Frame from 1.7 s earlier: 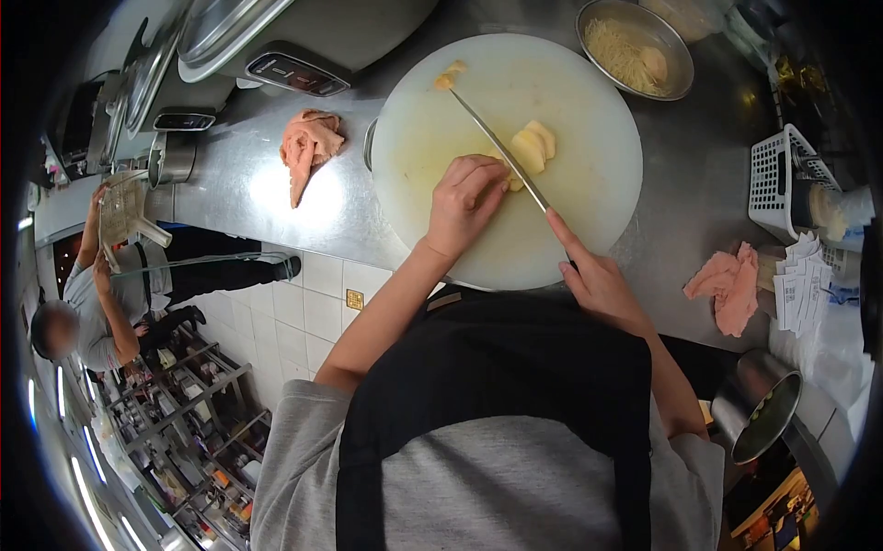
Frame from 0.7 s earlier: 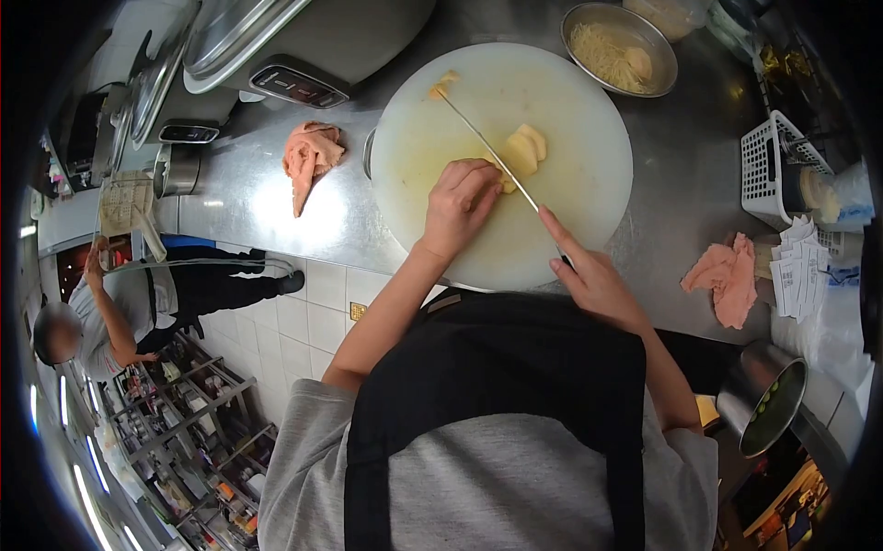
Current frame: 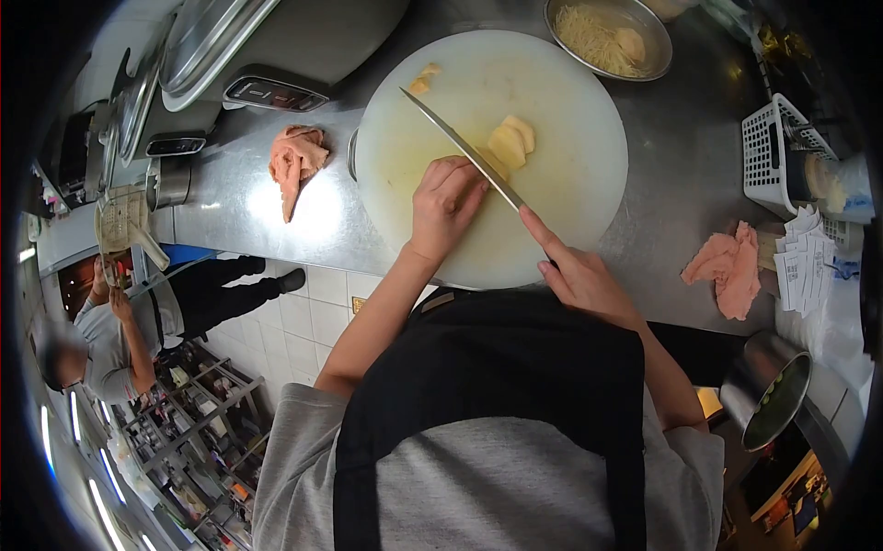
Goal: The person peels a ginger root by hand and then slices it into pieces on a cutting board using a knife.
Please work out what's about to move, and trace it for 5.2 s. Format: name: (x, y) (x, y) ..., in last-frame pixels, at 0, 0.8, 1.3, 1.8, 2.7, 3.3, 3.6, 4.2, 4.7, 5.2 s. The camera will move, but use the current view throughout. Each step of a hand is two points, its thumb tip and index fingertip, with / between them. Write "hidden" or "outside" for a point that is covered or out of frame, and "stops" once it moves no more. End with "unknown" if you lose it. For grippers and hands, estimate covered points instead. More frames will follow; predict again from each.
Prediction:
kitchen knife: (495, 179) (497, 176) (512, 174) (506, 194) (501, 189) (509, 191) (503, 180) (501, 192) (501, 189) (498, 180)
right hand: (544, 267)/(527, 206) (543, 254)/(523, 196) (554, 254)/(541, 200) (551, 281)/(538, 219) (546, 272)/(532, 211) (556, 271)/(536, 216) (549, 249)/(532, 191) (548, 278)/(534, 216) (548, 271)/(531, 212) (546, 261)/(527, 202)

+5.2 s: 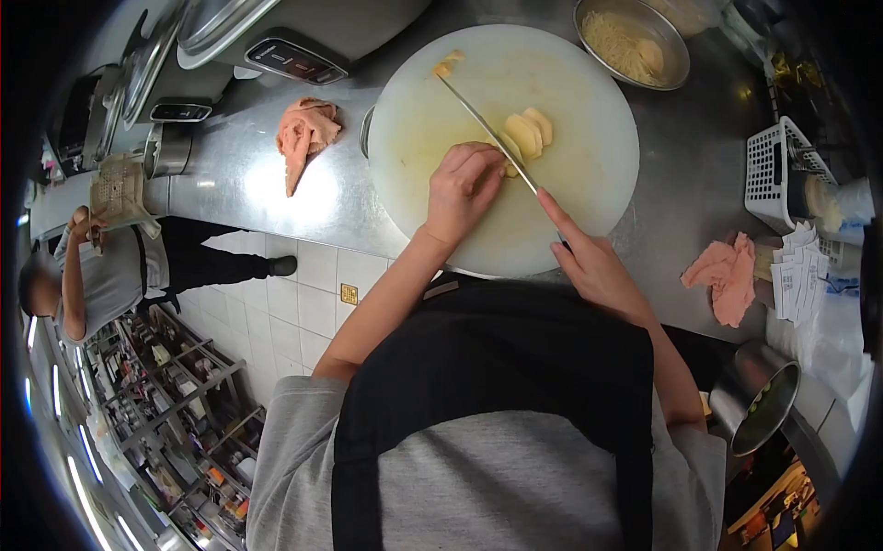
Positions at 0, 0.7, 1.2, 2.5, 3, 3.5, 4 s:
kitchen knife: (517, 167) (533, 172) (518, 178) (526, 185) (524, 170) (528, 173) (523, 181)
left hand: (498, 170)/(499, 157) (497, 170)/(498, 159) (497, 173)/(496, 159) (499, 171)/(498, 158) (497, 170)/(499, 158) (507, 148)/(512, 136) (502, 173)/(499, 160)
right hand: (557, 251)/(545, 190) (563, 249)/(554, 195) (554, 267)/(545, 206) (564, 266)/(551, 209) (559, 243)/(547, 189) (556, 245)/(550, 188) (559, 268)/(553, 206)

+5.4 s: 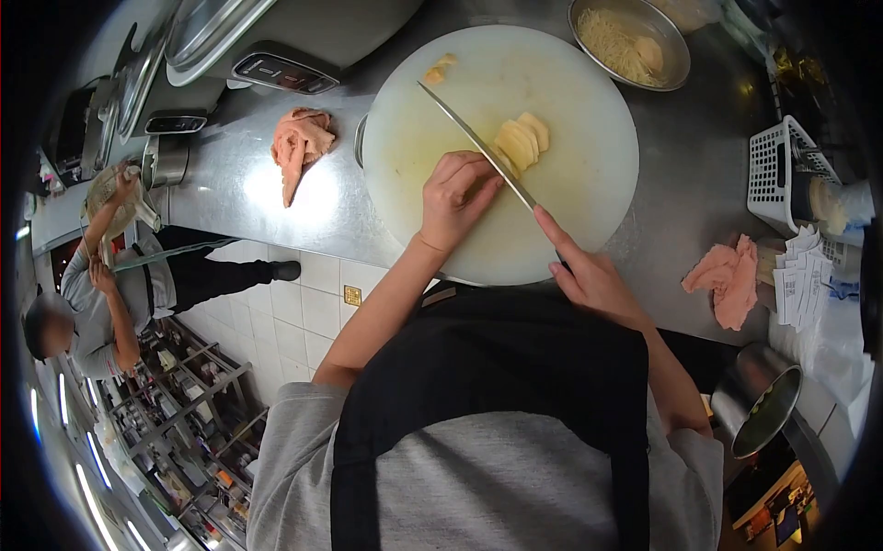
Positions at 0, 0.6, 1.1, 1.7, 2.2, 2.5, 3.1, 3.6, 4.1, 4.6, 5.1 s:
kitchen knife: (510, 179) (514, 189) (513, 189) (513, 185) (517, 187) (516, 178) (529, 180) (515, 190) (511, 185) (507, 176) (520, 177)
right hand: (553, 267)/(541, 205) (556, 284)/(545, 220) (557, 285)/(542, 223) (555, 271)/(541, 209) (559, 276)/(545, 215) (556, 258)/(542, 200) (566, 255)/(555, 200) (553, 279)/(544, 216) (551, 270)/(541, 211) (550, 255)/(536, 197) (556, 251)/(545, 197)

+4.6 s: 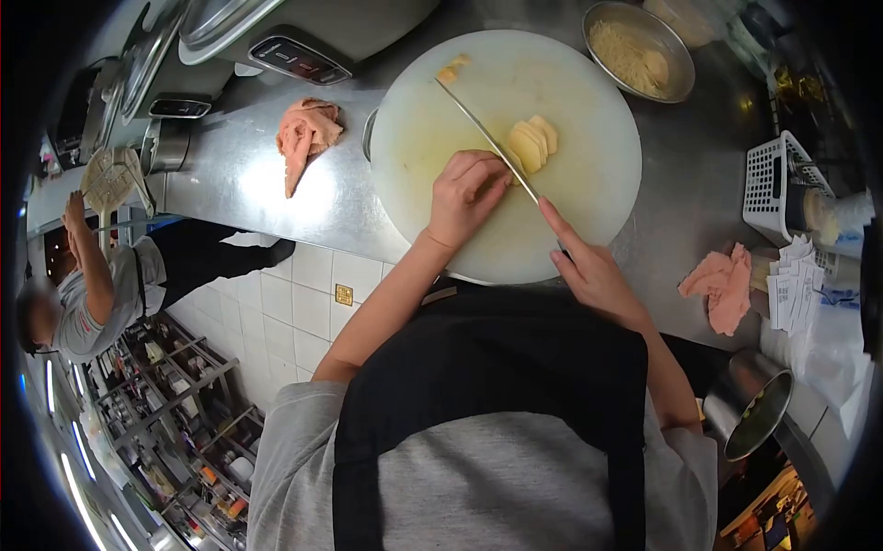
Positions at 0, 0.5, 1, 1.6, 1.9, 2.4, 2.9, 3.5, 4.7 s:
kitchen knife: (517, 175) (530, 177) (520, 188) (516, 176) (516, 174) (535, 183) (535, 183) (521, 190) (533, 182)
right hand: (555, 254)/(545, 196) (562, 250)/(552, 198) (556, 275)/(549, 216) (556, 259)/(546, 201) (555, 257)/(544, 198) (566, 253)/(556, 198) (565, 254)/(556, 202) (558, 276)/(550, 216) (562, 255)/(553, 203)

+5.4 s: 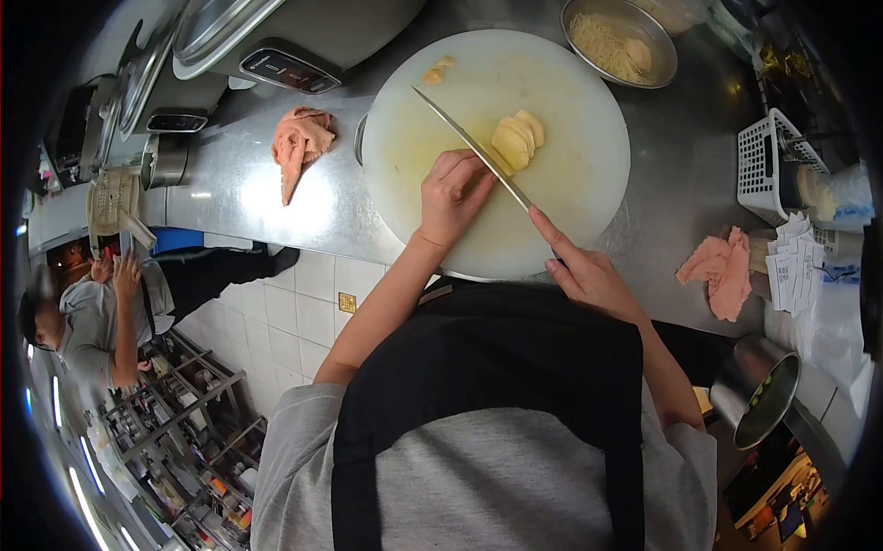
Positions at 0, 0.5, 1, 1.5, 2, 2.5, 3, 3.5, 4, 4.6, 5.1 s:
left hand: (489, 176)/(486, 164) (490, 175)/(486, 164) (491, 174)/(488, 166) (492, 175)/(486, 167) (497, 177)/(491, 160) (492, 181)/(487, 164) (493, 180)/(489, 164) (486, 149)/(485, 136) (494, 178)/(492, 170) stops

